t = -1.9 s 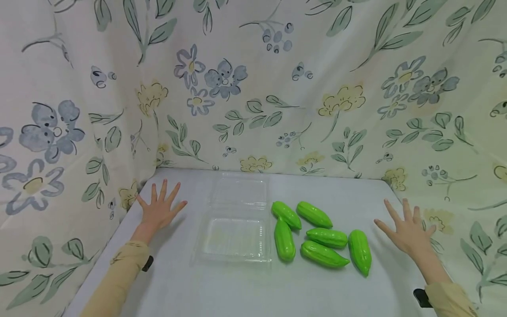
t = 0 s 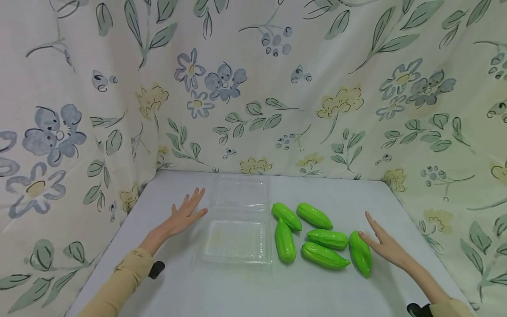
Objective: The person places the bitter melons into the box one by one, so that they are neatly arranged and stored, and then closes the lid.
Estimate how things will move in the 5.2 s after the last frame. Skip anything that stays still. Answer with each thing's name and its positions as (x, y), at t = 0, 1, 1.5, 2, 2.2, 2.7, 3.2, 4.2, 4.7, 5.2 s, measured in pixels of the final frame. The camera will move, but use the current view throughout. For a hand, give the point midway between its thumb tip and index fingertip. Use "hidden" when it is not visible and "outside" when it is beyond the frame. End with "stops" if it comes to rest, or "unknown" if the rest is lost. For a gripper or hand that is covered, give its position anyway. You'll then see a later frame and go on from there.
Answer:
green bitter melon: (360, 253) (360, 253) (360, 253) (360, 253) (360, 253) (360, 253) (361, 252) (361, 251) (365, 248) (365, 243)
left hand: (203, 199) (209, 204) (210, 204) (212, 205) stops
right hand: (365, 223) (364, 233) (362, 237) (362, 238) (362, 238) (361, 238) (362, 239) (365, 238) (368, 234) (368, 229)

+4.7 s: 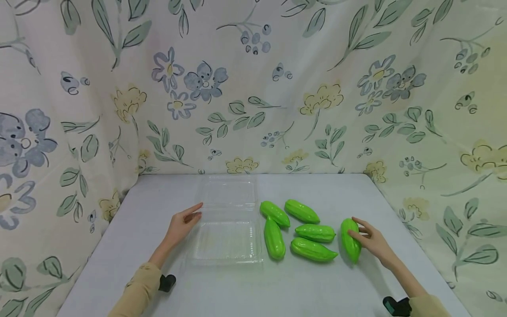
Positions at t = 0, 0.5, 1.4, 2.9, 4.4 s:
green bitter melon: (350, 240) (349, 235) (349, 230) (321, 220) (272, 218)
right hand: (352, 226) (352, 222) (353, 216) (325, 207) (275, 204)

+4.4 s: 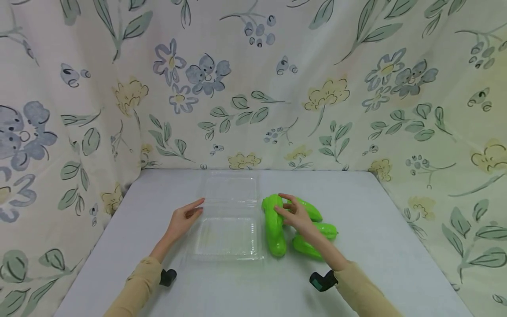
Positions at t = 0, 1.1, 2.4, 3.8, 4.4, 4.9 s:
green bitter melon: (274, 216) (231, 222) (209, 232) (204, 234) stops
right hand: (277, 202) (233, 209) (211, 218) (200, 220) (201, 219) (205, 218)

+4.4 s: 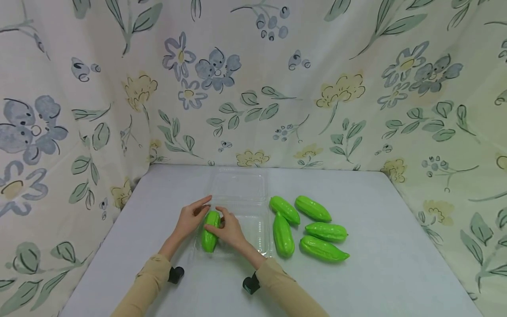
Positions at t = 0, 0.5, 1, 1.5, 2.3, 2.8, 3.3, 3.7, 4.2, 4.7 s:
right hand: (209, 217) (212, 216) (216, 216) (218, 215) (233, 215) (252, 212) (286, 206) (306, 207) (327, 207) (346, 216)

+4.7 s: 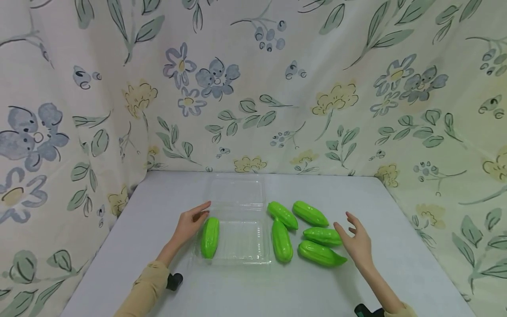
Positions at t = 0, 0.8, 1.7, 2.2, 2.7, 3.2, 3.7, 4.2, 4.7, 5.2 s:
green bitter melon: (324, 236) (324, 236) (323, 235) (324, 235) (324, 235) (325, 233) (328, 229) (328, 221) (323, 215) (317, 210)
right hand: (343, 219) (342, 231) (337, 233) (337, 233) (337, 234) (338, 232) (341, 228) (342, 217) (336, 211) (330, 205)

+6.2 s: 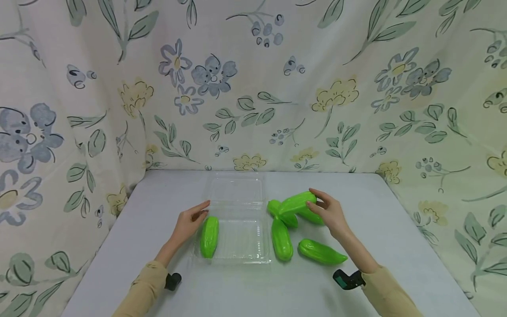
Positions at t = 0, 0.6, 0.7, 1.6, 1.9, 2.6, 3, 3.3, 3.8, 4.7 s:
green bitter melon: (297, 203) (279, 206) (275, 207) (249, 219) (240, 226) (230, 235) (227, 237) stops
right hand: (308, 197) (289, 199) (285, 200) (256, 209) (245, 215) (234, 223) (230, 224) (228, 224) stops

